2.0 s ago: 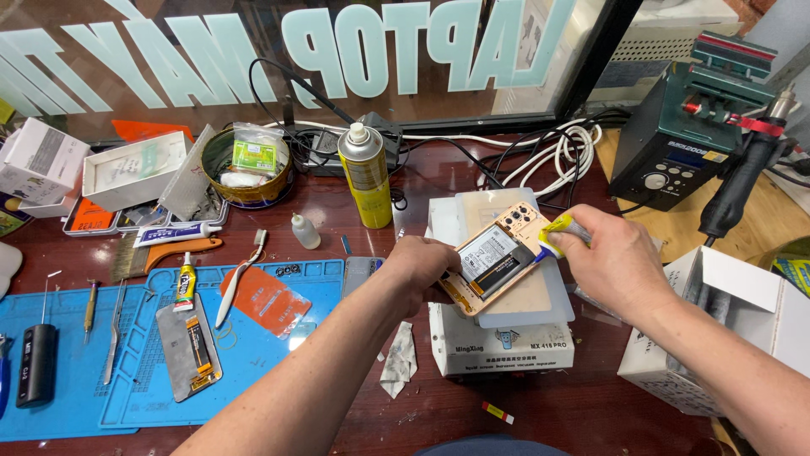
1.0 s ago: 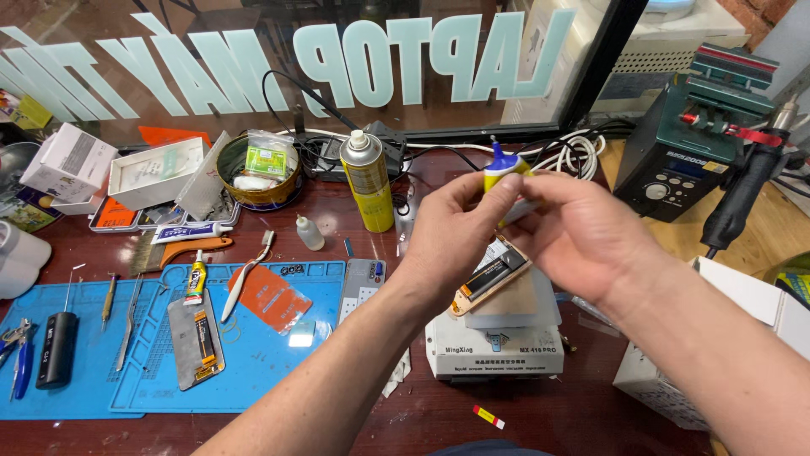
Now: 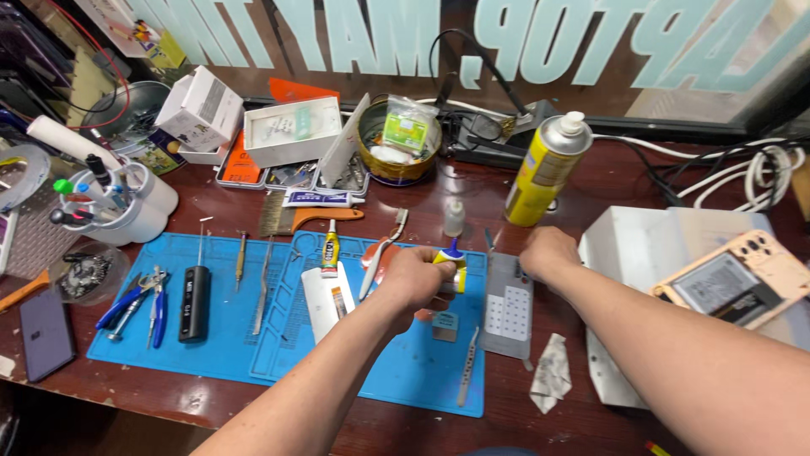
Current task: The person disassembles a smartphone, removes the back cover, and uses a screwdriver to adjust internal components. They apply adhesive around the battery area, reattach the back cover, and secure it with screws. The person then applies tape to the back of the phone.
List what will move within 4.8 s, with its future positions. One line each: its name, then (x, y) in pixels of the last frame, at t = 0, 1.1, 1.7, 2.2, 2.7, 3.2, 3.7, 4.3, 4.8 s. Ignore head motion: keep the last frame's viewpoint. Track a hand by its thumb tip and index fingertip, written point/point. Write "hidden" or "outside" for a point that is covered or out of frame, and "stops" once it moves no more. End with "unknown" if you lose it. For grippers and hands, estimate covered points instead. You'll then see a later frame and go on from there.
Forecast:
yellow glue tube with blue nozzle: (449, 269) (509, 235) (532, 235) (543, 241) (549, 239) (553, 236) (552, 236) (545, 241) (508, 243)
small blue glue cap: (520, 271) (535, 180) (564, 183) (579, 187) (585, 185) (587, 181) (588, 184) (576, 198) (534, 228)
left hand: (452, 265)/(456, 272) (514, 230)/(519, 217) (535, 230)/(538, 216) (547, 234)/(547, 221) (554, 233)/(555, 221) (557, 230)/(558, 218) (556, 230)/(557, 218) (553, 232)/(552, 219) (517, 240)/(517, 225)
right hand: (530, 259)/(531, 249) (544, 172)/(546, 163) (568, 174)/(567, 164) (582, 178)/(581, 166) (589, 174)/(587, 164) (594, 174)/(592, 164) (596, 174)/(592, 165) (578, 188)/(576, 173) (540, 216)/(543, 225)

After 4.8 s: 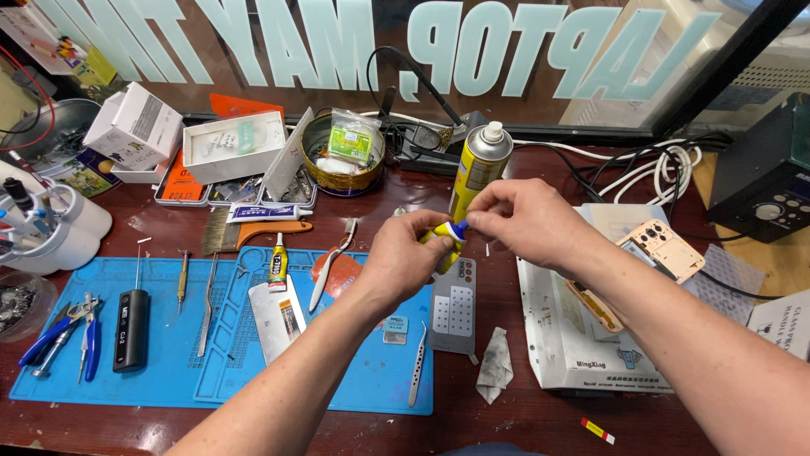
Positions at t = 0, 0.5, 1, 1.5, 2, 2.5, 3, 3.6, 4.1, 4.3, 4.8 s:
yellow glue tube with blue nozzle: (445, 243) (420, 279) (404, 261) stops
small blue glue cap: (463, 227) (437, 276) (425, 254) stops
peach phone back cover with grey inside: (453, 305) (453, 305) (453, 305) (454, 301) (542, 210) (752, 230) (717, 271) (738, 269) (541, 298) (544, 307) (561, 307)
left hand: (453, 240)/(454, 226) (427, 286)/(425, 269) (392, 296)/(395, 304) (452, 306)/(441, 303) (467, 202)/(519, 217) (622, 257)/(572, 215) (641, 315)/(598, 275) (650, 313)/(599, 263) (466, 313)/(422, 296) (472, 327)/(431, 305) (353, 270)/(350, 254)
right hand: (470, 216)/(475, 224) (444, 263)/(449, 287) (474, 277)/(474, 283) (465, 311)/(475, 310) (534, 230)/(531, 231) (695, 185)/(677, 182) (646, 241)/(644, 236) (665, 225)/(660, 225) (718, 184)/(708, 167) (655, 197)/(642, 181) (591, 222)/(575, 217)

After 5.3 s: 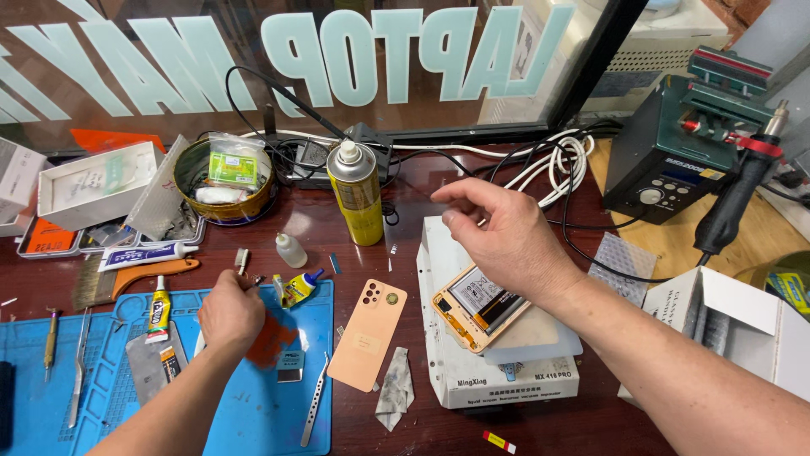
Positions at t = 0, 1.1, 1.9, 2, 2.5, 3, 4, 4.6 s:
small black camera bracket: hidden (499, 227) (534, 217) (523, 226) (503, 238) stops
left hand: (254, 287)/(246, 287) (495, 230)/(492, 234) (462, 219)/(461, 209) (459, 231)/(461, 221) (475, 241)/(475, 227) (492, 240)/(485, 234) (476, 236)/(476, 230) (494, 245)/(483, 238)
right hand: (446, 216)/(437, 201) (527, 231)/(522, 210) (555, 216)/(548, 199) (539, 227)/(533, 211) (515, 238)/(508, 223) (518, 239)/(509, 225) (519, 237)/(510, 223) (520, 233)/(513, 226)

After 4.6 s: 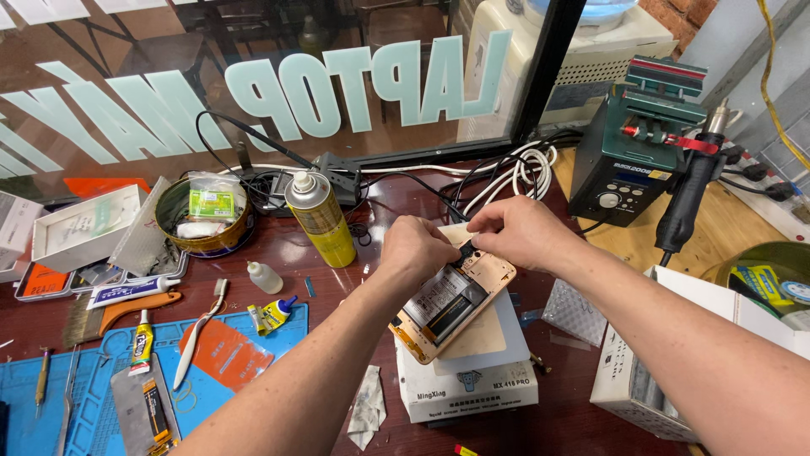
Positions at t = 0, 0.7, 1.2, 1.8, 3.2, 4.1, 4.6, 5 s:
left hand: (455, 258)/(446, 251) (456, 259)/(445, 253) (457, 261)/(452, 255) (459, 263)/(451, 258) (466, 262)/(439, 247) (468, 262)/(449, 251) (470, 263)/(447, 253) (378, 210)/(375, 220)

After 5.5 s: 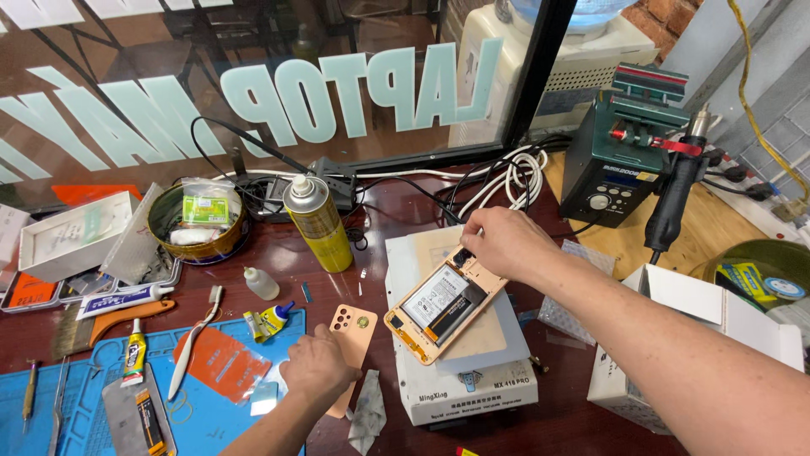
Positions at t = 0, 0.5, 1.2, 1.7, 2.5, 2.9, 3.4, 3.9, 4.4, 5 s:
peach smartphone body: (447, 301) (447, 301) (447, 301) (447, 301) (447, 301) (456, 302) (462, 289) (492, 276) (472, 243) (474, 225)
peach phone back cover with grey inside: (344, 348) (335, 325) (431, 254) (470, 283) (468, 272) (450, 297) (457, 286) (488, 274) (470, 242) (467, 221)
left hand: (359, 377)/(322, 343) (319, 343)/(316, 326) (437, 287)/(389, 245) (488, 321)/(437, 272) (485, 316)/(428, 260) (444, 278)/(430, 275) (447, 246)/(447, 258) (454, 209)/(467, 219) (417, 173)/(438, 183) (450, 225)/(452, 221)
right hand: (464, 251)/(471, 240) (460, 257)/(471, 237) (496, 192)/(487, 205) (485, 257)/(485, 248) (478, 249)/(492, 243) (479, 250)/(479, 249) (494, 221)/(483, 228) (486, 183)/(477, 195) (476, 210)/(469, 224) (480, 222)/(463, 232)

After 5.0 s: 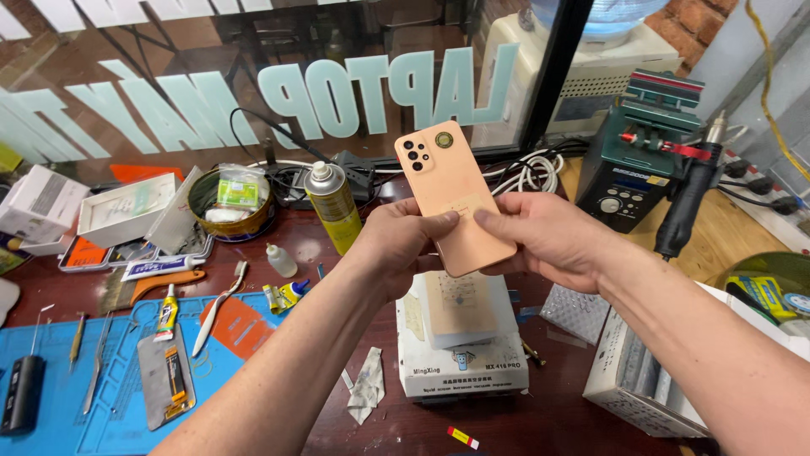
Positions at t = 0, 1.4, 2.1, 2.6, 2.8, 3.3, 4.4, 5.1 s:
peach smartphone body: (454, 199) outside outside outside outside outside outside outside
peach phone back cover with grey inside: (454, 199) outside outside outside outside outside outside outside
left hand: (455, 215)/(458, 213) outside outside outside outside outside outside outside
right hand: (482, 214)/(468, 223) outside outside outside outside outside outside outside

